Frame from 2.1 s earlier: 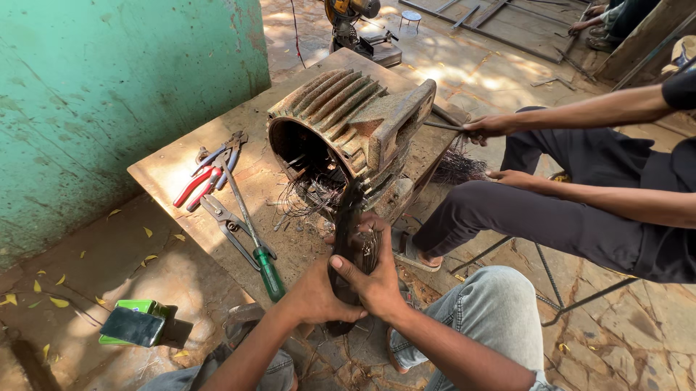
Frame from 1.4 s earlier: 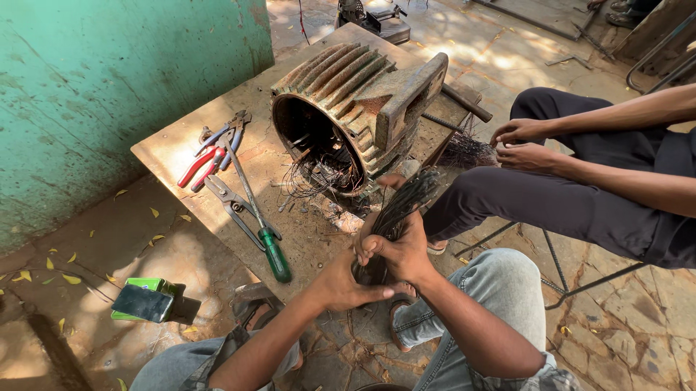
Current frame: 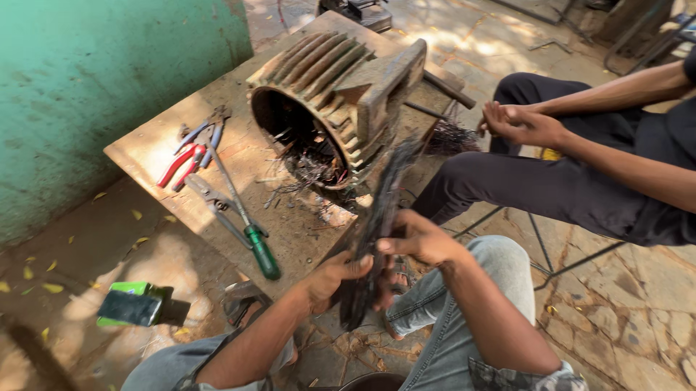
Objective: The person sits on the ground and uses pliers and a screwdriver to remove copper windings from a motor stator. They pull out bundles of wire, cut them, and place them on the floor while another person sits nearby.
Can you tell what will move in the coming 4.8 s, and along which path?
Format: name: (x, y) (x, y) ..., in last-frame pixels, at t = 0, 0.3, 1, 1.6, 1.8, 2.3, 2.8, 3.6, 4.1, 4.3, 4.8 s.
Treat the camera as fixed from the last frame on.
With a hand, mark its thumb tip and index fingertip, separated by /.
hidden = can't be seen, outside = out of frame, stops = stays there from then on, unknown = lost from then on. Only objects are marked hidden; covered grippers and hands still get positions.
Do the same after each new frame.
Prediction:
thick bundle of dark wire: (375, 234) (461, 143) (502, 109) (464, 97) (464, 97) (464, 97) hidden hidden hidden hidden hidden
thin bundle of copper wire: hidden (312, 186) (305, 176) (153, 247) (229, 218) (320, 259) (321, 238) (316, 240) (316, 276) (321, 278) (327, 282)
left hand: (369, 259)/(384, 270) (318, 202)/(306, 188) (315, 181)/(296, 195) (183, 270)/(170, 293) (257, 267)/(238, 283) (318, 265)/(304, 272) (307, 259)/(313, 251) (310, 228)/(323, 224) (310, 229)/(318, 251) (320, 239)/(328, 262) (328, 247)/(339, 263)
right hand: (384, 245)/(380, 233) (480, 145)/(465, 143) (547, 120)/(515, 131) (418, 160)/(413, 167) (360, 233)/(378, 201) (351, 260)/(344, 250) (358, 246)/(364, 265) (335, 262)/(340, 275) (338, 285)/(326, 277) (327, 287)/(324, 294) (329, 275)/(332, 274)

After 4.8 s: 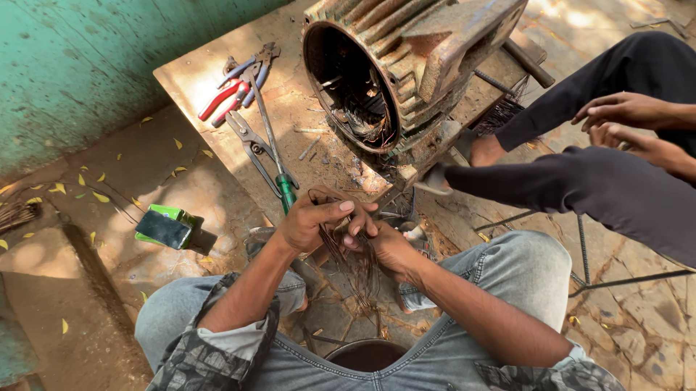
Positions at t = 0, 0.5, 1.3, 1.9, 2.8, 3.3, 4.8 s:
thin bundle of copper wire: (343, 241) (341, 237) (319, 218) (313, 209) (308, 199) (304, 207) (292, 177)
left hand: (350, 206)/(358, 225) (331, 199)/(359, 203) (291, 167)/(303, 212) (290, 158)/(292, 202) (290, 161)/(298, 174) (260, 143)/(284, 179) (275, 139)/(302, 165)
right hand: (345, 235)/(348, 235) (354, 234)/(350, 232) (343, 239)/(341, 230) (329, 240)/(344, 256) (336, 231)/(349, 244) (332, 232)/(345, 256) (366, 240)/(364, 240)

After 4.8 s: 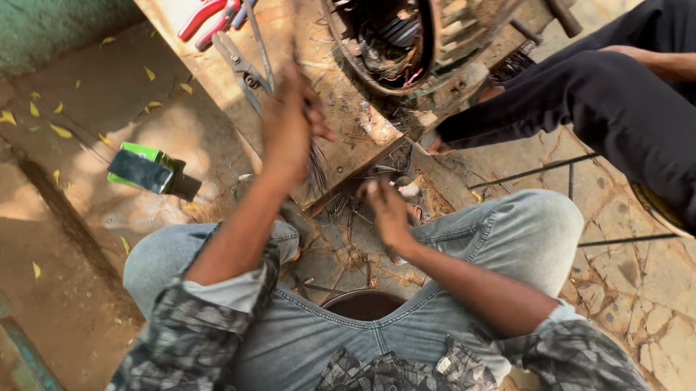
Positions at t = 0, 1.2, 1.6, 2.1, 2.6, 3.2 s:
thin bundle of copper wire: (302, 114) (248, 97) (247, 117) (346, 118) (374, 156) (374, 156)
single wire strand: hidden hidden hidden (404, 174) (519, 81) (446, 118)
left hand: (287, 65)/(313, 102) (230, 38)/(251, 65) (234, 42)/(253, 73) (356, 129)/(358, 137) (388, 158)/(392, 170) (388, 155)/(392, 172)
right hand: (368, 190)/(364, 190) (366, 209)/(378, 209) (370, 201)/(381, 200) (392, 186)/(397, 181) (466, 107)/(469, 98) (432, 125)/(432, 119)

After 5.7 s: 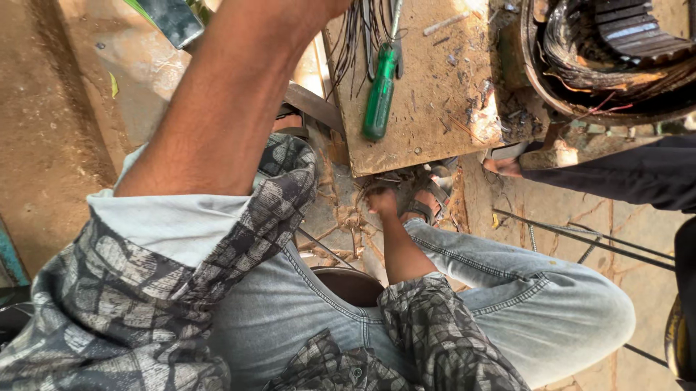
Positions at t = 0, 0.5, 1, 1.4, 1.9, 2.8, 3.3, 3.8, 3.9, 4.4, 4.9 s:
thin bundle of copper wire: hidden hidden (396, 4) outside (577, 197) (623, 220) (568, 247) (573, 229) (566, 229) (551, 228) (553, 215)
right hand: (366, 192)/(364, 197) (362, 204)/(372, 202) (379, 201)/(385, 199) (463, 225)/(461, 217) (594, 227)/(592, 219) (613, 276)/(648, 262) (583, 242)/(586, 247) (597, 261)/(640, 227) (579, 254)/(615, 224) (561, 263)/(567, 226) (564, 229)/(587, 209)

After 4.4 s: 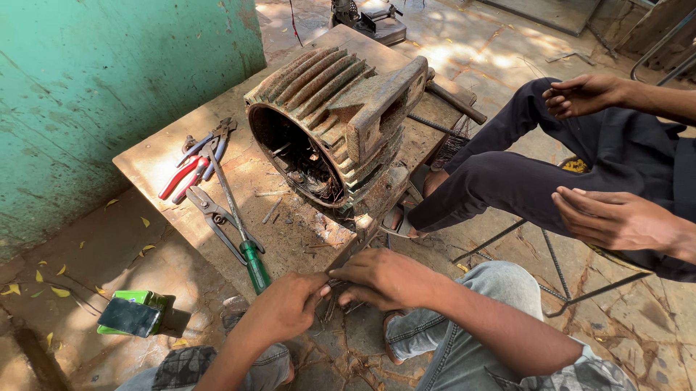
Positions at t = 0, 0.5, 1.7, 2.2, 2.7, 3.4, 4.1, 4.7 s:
thin bundle of copper wire: (332, 285) (327, 277) (331, 280) (331, 281) (327, 280) (314, 267) (318, 268) (319, 271)
left hand: (326, 294)/(322, 295) (318, 291)/(311, 293) (313, 297)/(318, 287) (321, 298)/(320, 286) (316, 292)/(308, 291) (291, 278)/(292, 272) (287, 277)/(289, 272) (294, 280)/(297, 273)
right hand: (343, 302)/(334, 278) (330, 282)/(336, 260) (337, 281)/(340, 281) (335, 279)/(342, 292) (351, 269)/(355, 278) (342, 265)/(344, 248) (345, 275)/(347, 266) (340, 271)/(352, 276)

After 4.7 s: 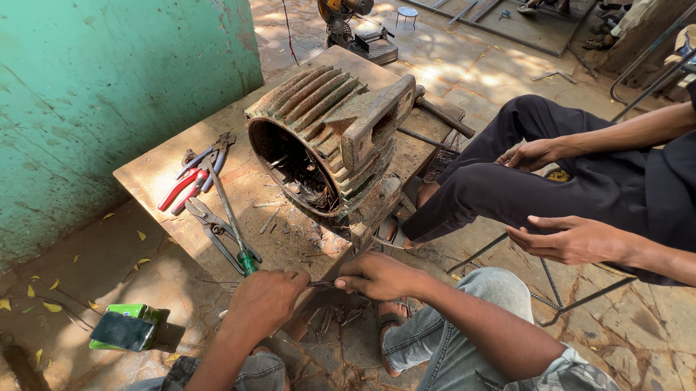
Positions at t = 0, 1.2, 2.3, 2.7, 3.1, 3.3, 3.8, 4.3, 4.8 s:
thin bundle of copper wire: (318, 283) (323, 276) (310, 269) (305, 258) (426, 173) (483, 93) (483, 112) (542, 55) (542, 55)
left hand: (293, 293)/(296, 286) (302, 285)/(297, 290) (276, 280)/(274, 281) (281, 268)/(273, 260) (142, 256)/(174, 235) (180, 237)/(199, 230) (223, 207)/(234, 217) (239, 220)/(235, 233) (216, 204)/(206, 205)
right hand: (337, 283)/(349, 289) (374, 272)/(369, 253) (353, 261)/(352, 255) (364, 244)/(357, 234) (435, 171)/(426, 167) (477, 148)/(462, 151) (489, 151)/(475, 158) (509, 146)/(472, 150) (343, 311)/(345, 296)

